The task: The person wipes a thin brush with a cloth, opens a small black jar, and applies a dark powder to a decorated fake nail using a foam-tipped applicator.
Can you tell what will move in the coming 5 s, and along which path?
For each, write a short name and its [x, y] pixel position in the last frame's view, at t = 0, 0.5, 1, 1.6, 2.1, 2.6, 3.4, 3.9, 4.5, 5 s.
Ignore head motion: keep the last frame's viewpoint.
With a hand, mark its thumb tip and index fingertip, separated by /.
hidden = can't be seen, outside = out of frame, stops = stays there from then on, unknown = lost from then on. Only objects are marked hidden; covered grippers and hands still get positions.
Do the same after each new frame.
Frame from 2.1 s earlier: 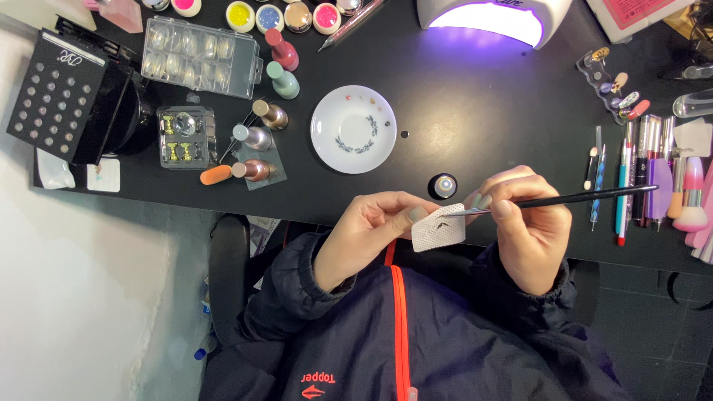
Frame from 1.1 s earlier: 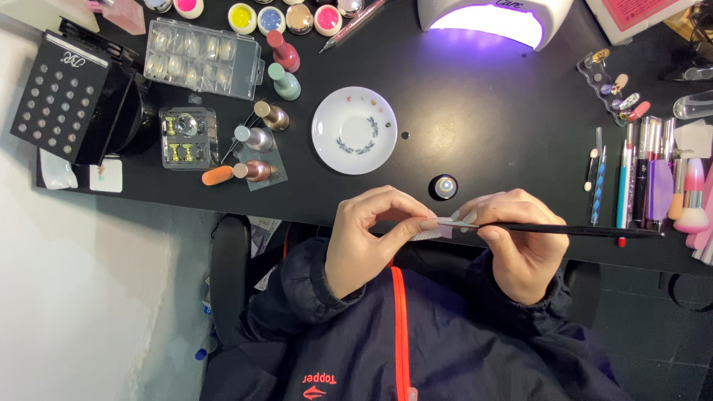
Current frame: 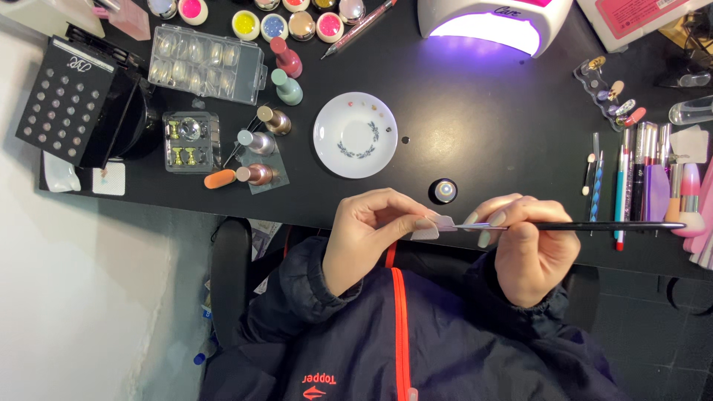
thin black-handled brush: [568, 226] [551, 226] [552, 243] [565, 239] [560, 228] [549, 235] [553, 231] [535, 262] [551, 239] [664, 215]
small white wipe cloth: [437, 226] [435, 231] [435, 231] [431, 229] [437, 232] [434, 233] [428, 210] [434, 196] [487, 202] [556, 187]
left hand: [433, 218]/[433, 215] [438, 226]/[438, 218] [434, 223]/[430, 221] [430, 218]/[424, 219] [438, 226]/[437, 221] [434, 224]/[431, 221] [414, 197]/[419, 191] [412, 184]/[422, 178] [468, 208]/[475, 184] [541, 194]/[536, 184]
right hand: [519, 218]/[497, 224] [487, 222]/[478, 223] [480, 229]/[473, 229] [507, 227]/[488, 230] [504, 224]/[488, 226] [490, 226]/[478, 227] [531, 224]/[507, 223] [499, 228]/[487, 234] [511, 208]/[528, 207] [662, 216]/[659, 201]

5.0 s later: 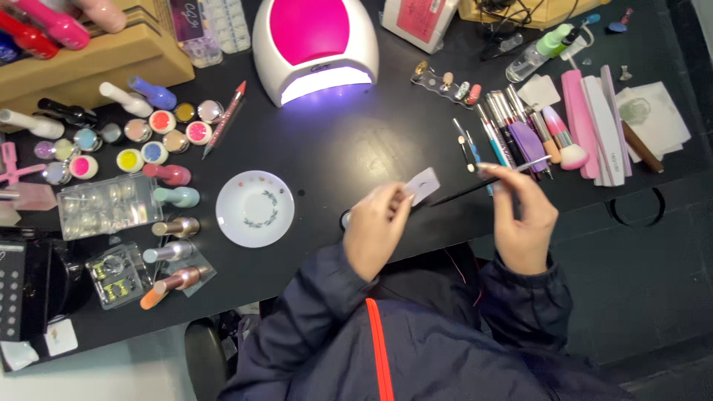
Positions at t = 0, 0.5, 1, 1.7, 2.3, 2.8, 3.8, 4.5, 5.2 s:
thin black-handled brush: [490, 180] [488, 194] [456, 163] [469, 158] [465, 169] stops
small white wipe cloth: [421, 186] [435, 174] [429, 176] [440, 167] [445, 169] stops
foam-tipped applicator: [466, 154] [466, 154] [466, 154] [466, 154] [466, 154] [466, 154] [496, 177] [390, 203] [336, 217]
left hand: [412, 197]/[406, 190] [430, 178]/[424, 177] [420, 179]/[419, 179] [432, 172]/[430, 169] [436, 172]/[432, 170] [443, 173]/[435, 168] [436, 172]/[436, 167] [386, 197]/[389, 195] [328, 212]/[333, 208]
right hand: [497, 179]/[486, 170] [494, 174]/[496, 162] [454, 165]/[458, 158] [464, 163]/[473, 158] [478, 162]/[480, 162] [480, 180]/[486, 170] [486, 166]/[487, 164] [426, 196]/[411, 206] [372, 213]/[359, 234]

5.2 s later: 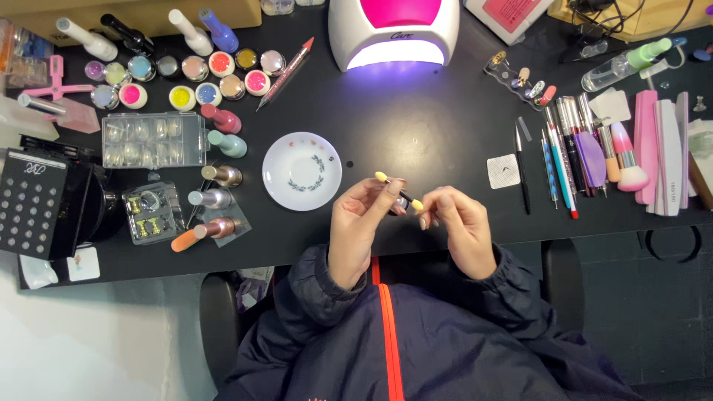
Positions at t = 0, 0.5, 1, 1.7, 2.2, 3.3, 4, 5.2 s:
foam-tipped applicator: [399, 192] [416, 207] [418, 190] [430, 196] hidden hidden hidden [426, 198]
round black jar lid with clear top: [399, 205] [399, 205] [399, 205] [399, 200] [402, 198] [388, 195] [398, 211] [398, 195]
left hand: [398, 184]/[401, 181] [411, 213]/[411, 204] [403, 211]/[390, 184] [401, 214]/[396, 185] [413, 221]/[396, 179] [376, 187]/[395, 161] [384, 203]/[408, 195] [381, 187]/[405, 185]
right hand: [440, 194]/[420, 213] [422, 199]/[422, 195] [425, 181]/[414, 184] [428, 188]/[429, 171] [411, 201]/[410, 179] [379, 214]/[377, 190] [384, 227]/[387, 195] [389, 211]/[391, 179]

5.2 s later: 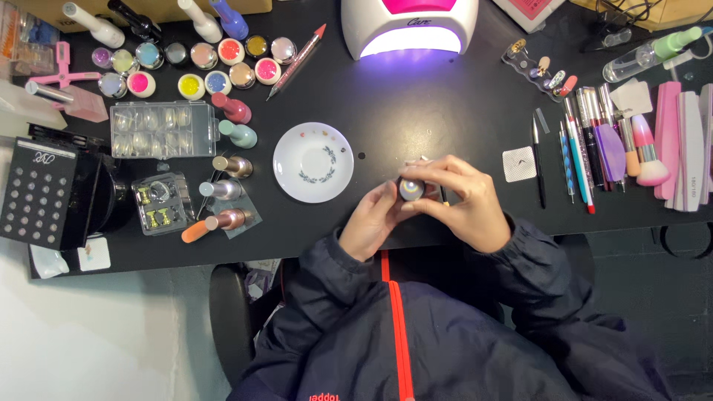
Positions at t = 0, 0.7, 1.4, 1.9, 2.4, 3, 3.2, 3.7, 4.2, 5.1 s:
small black jar: [411, 190] [401, 194] [403, 197] [405, 196] [402, 202] [407, 196] [407, 194] [404, 191] [404, 192] [401, 186]
round black jar lid with clear top: [411, 188] [401, 193] [403, 196] [405, 196] [402, 202] [407, 195] [406, 193] [403, 191] [404, 191] [401, 185]
left hand: [395, 180]/[419, 179] [374, 177]/[424, 197] [383, 168]/[428, 189] [390, 173]/[432, 183] [409, 196]/[410, 176] [397, 177]/[424, 200] [395, 178]/[425, 191] [389, 177]/[414, 170] [389, 170]/[423, 193] [381, 166]/[416, 192]
right hand: [404, 205]/[407, 173] [387, 208]/[392, 177] [391, 212]/[396, 184] [395, 211]/[398, 183] [399, 216]/[397, 191] [403, 210]/[400, 176] [409, 211]/[402, 172] [399, 214]/[399, 168] [401, 212]/[398, 172] [403, 204]/[397, 167]

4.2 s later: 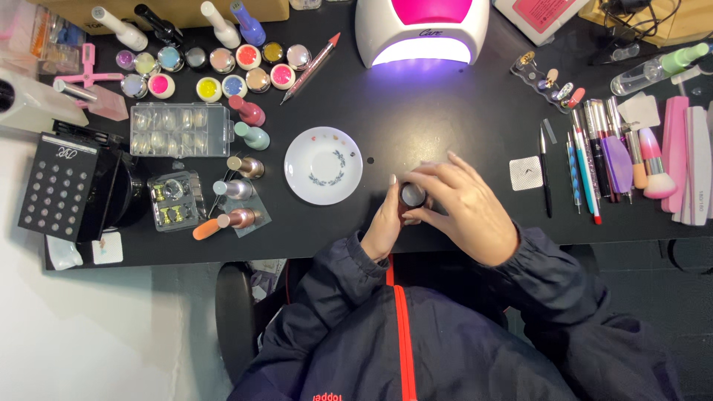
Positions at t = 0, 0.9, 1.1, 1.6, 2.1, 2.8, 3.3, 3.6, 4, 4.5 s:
round black jar lid with clear top: [412, 195] [410, 189] [411, 187] [413, 186] [414, 185] stops
left hand: [398, 174]/[431, 198] [391, 170]/[424, 196] [389, 175]/[421, 197] [395, 199]/[396, 175] [413, 206]/[402, 173] [414, 202]/[401, 177] [410, 199]/[401, 175] [406, 199]/[400, 173] [412, 203]/[397, 170] [424, 200]/[400, 165]
right hand: [409, 216]/[407, 177] [411, 208]/[407, 171] [413, 207]/[409, 172] [413, 205]/[410, 174] [415, 204]/[414, 168] [408, 198]/[418, 165] [409, 196]/[415, 164] [411, 196]/[415, 166] [413, 196]/[419, 165] [419, 188]/[418, 162]

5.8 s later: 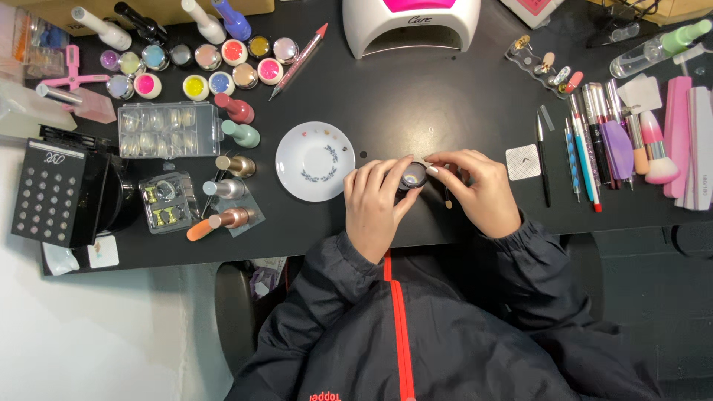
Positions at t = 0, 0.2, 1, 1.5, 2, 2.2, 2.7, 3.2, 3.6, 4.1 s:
round black jar lid with clear top: [413, 174] [415, 173] [386, 150] [385, 152] [387, 151] [387, 151] [387, 151] [387, 151] [387, 151] hidden
decorated fake nail: hidden hidden hidden hidden hidden hidden hidden hidden [410, 57] [392, 148]
left hand: [418, 186]/[410, 156] [418, 185]/[413, 155] [386, 166]/[381, 137] [386, 168]/[380, 138] [389, 167]/[378, 130] [389, 163]/[376, 130] [396, 171]/[381, 142] [393, 172]/[378, 144] [394, 173]/[379, 144] [376, 170]/[372, 147]
right hand: [429, 170]/[428, 159] [431, 169]/[431, 163] [467, 164]/[466, 156] [460, 166]/[453, 153] [421, 128]/[412, 96] [406, 86]/[411, 44] [390, 59]/[405, 33] [387, 53]/[400, 36] [393, 97]/[397, 53] [377, 218]/[373, 151]

